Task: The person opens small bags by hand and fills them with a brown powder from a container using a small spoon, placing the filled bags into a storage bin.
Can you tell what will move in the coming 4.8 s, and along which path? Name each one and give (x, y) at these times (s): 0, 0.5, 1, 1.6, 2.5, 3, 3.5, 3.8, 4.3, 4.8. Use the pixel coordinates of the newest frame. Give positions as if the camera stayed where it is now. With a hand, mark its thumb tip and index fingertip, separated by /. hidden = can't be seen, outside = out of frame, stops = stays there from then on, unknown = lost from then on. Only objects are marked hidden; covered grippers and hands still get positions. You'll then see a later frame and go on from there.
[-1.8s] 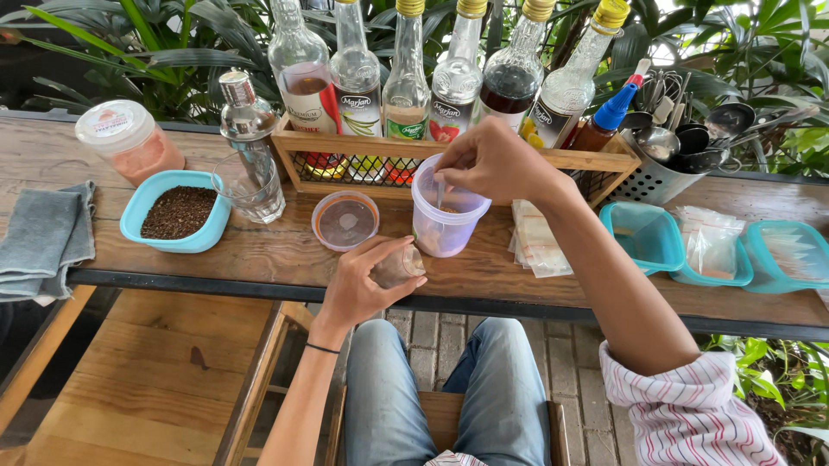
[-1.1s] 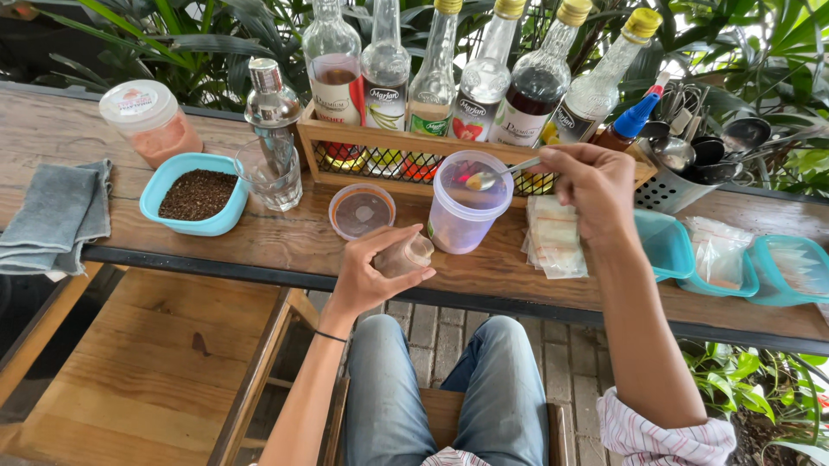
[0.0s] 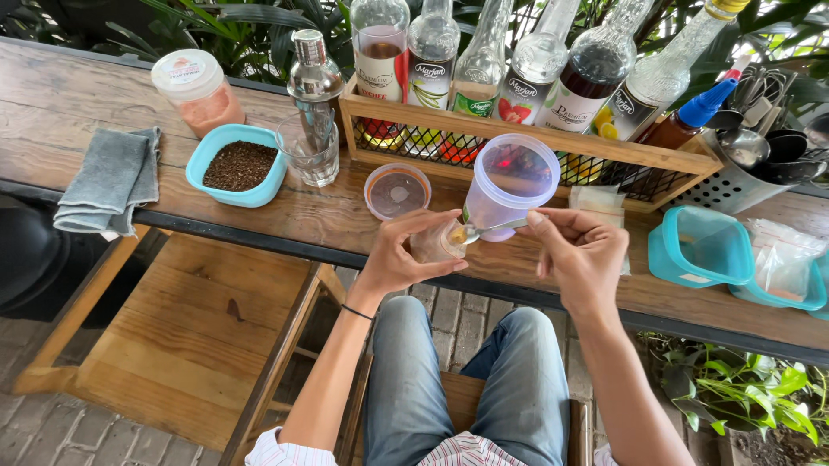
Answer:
small metal spoon: (490, 229) (485, 247) (490, 260) (545, 153) (529, 167) (521, 174) (555, 170) (537, 207) (488, 233) (482, 257)
left hand: (465, 264)/(460, 212) (470, 267)/(469, 220) (471, 265)/(471, 222) (475, 264)/(471, 219) (472, 260)/(469, 218) (472, 260)/(467, 216) (470, 265)/(465, 217) (463, 263)/(456, 212) (464, 266)/(460, 218) (466, 267)/(469, 226)
right hand: (530, 215)/(534, 209) (504, 247)/(509, 238) (500, 264)/(501, 262) (586, 136)/(594, 127) (495, 176)/(483, 172) (547, 154)/(543, 144) (606, 148)/(604, 142) (587, 190)/(587, 184) (521, 226)/(523, 219) (491, 259)/(492, 249)

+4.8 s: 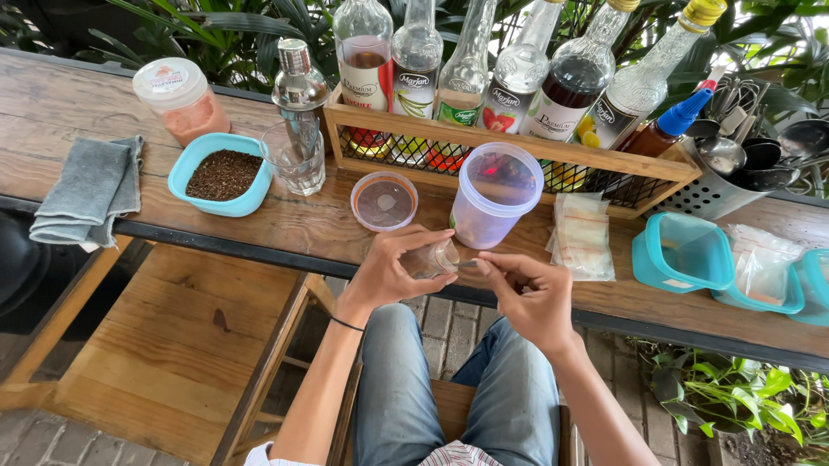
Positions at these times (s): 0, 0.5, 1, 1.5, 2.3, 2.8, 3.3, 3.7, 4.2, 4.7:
small clear zip bag: (430, 258) (431, 258) (436, 254) (434, 250) (432, 249) (424, 247) (423, 246) (423, 252) (431, 256) (404, 228)
small metal spoon: (469, 264) (467, 266) (542, 168) (526, 171) (506, 174) (527, 178) (475, 228) (464, 252) (462, 268) (497, 250)
left hand: (453, 274)/(455, 234) (453, 276)/(456, 235) (462, 269)/(460, 227) (459, 266)/(454, 225) (457, 265)/(452, 224) (442, 272)/(442, 225) (438, 273)/(440, 225) (448, 275)/(447, 233) (451, 276)/(454, 234) (417, 235)/(423, 207)
right hand: (478, 265)/(478, 256) (480, 275)/(477, 269) (589, 160)/(597, 152) (485, 177)/(468, 178) (536, 146)/(527, 137) (573, 147)/(570, 143) (514, 214)/(515, 209) (477, 254)/(477, 246) (475, 274)/(469, 273) (541, 257)/(540, 248)

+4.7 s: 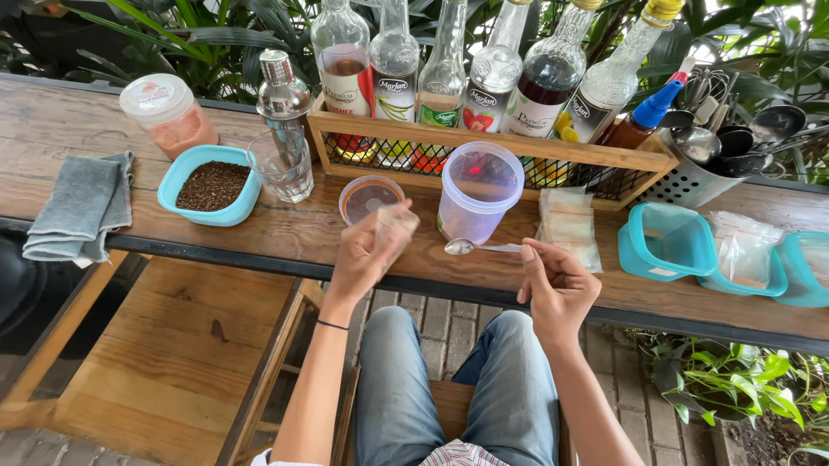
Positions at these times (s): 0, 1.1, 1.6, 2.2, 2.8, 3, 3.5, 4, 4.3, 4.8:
small clear zip bag: (392, 229) (389, 229) (315, 227) (323, 226) (513, 258) (523, 252) (586, 226) (537, 228) (523, 227) (525, 226)
small metal spoon: (486, 247) (505, 164) (376, 210) (380, 216) stops
translucent purple powder container: (478, 194) (478, 194) (478, 194) (478, 194) (478, 194) (478, 194) (478, 194) (473, 188) (445, 187) (445, 187)
left hand: (405, 236)/(410, 208) (404, 236)/(404, 206) (274, 221)/(317, 186) (282, 218)/(330, 183) (512, 265)/(522, 248) (521, 267)/(525, 259) (484, 226)/(476, 219) (501, 221)/(443, 168) (477, 226)/(393, 183) (515, 237)/(515, 235)
right hand: (528, 251)/(526, 243) (561, 162)/(561, 159) (378, 217)/(368, 211) (392, 255)/(379, 232) (536, 278)/(533, 273) (552, 274)/(546, 267) (602, 239)/(598, 238) (552, 243)/(548, 241) (538, 245)/(532, 243) (546, 236)/(543, 233)

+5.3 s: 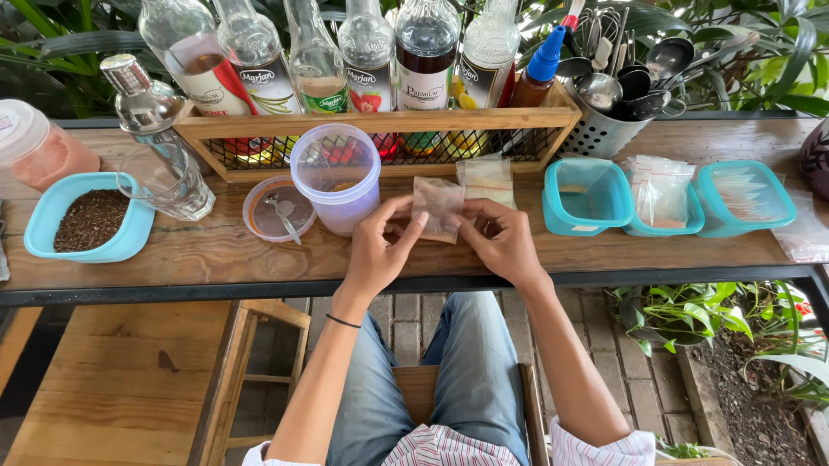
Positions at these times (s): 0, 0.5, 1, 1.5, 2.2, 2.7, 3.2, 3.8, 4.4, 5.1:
small clear zip bag: (437, 210) (448, 208) (434, 229) (438, 216) (438, 221) (436, 218) (489, 205) (599, 162) (600, 172) (601, 172)
left hand: (425, 213)/(423, 196) (433, 211)/(431, 196) (432, 204)/(433, 202) (422, 192)/(427, 198) (412, 184)/(421, 206) (413, 196)/(419, 207) (476, 180)/(481, 179) (588, 165)/(579, 138) (577, 172)/(576, 163) (578, 174)/(583, 165)
right hand: (456, 218)/(453, 211) (442, 211)/(444, 194) (434, 207)/(431, 212) (454, 201)/(446, 198) (458, 190)/(455, 213) (455, 210)/(447, 203) (508, 187)/(502, 182) (627, 159)/(624, 150) (613, 168)/(612, 157) (610, 160)/(612, 154)

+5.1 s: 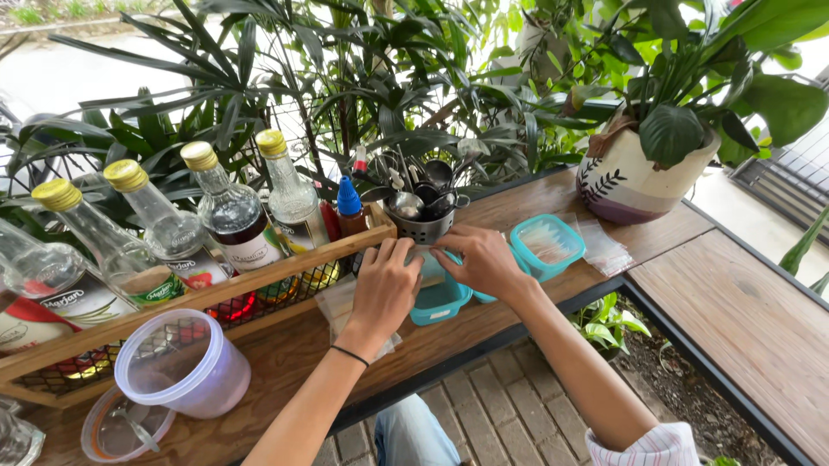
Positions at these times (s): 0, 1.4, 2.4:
small clear zip bag: (431, 265) (425, 269) (413, 278)
left hand: (416, 272)/(415, 265) (418, 276)/(411, 261) (378, 285)/(373, 268)
right hand: (435, 254)/(434, 248) (430, 271)/(429, 258) (428, 274)/(419, 261)

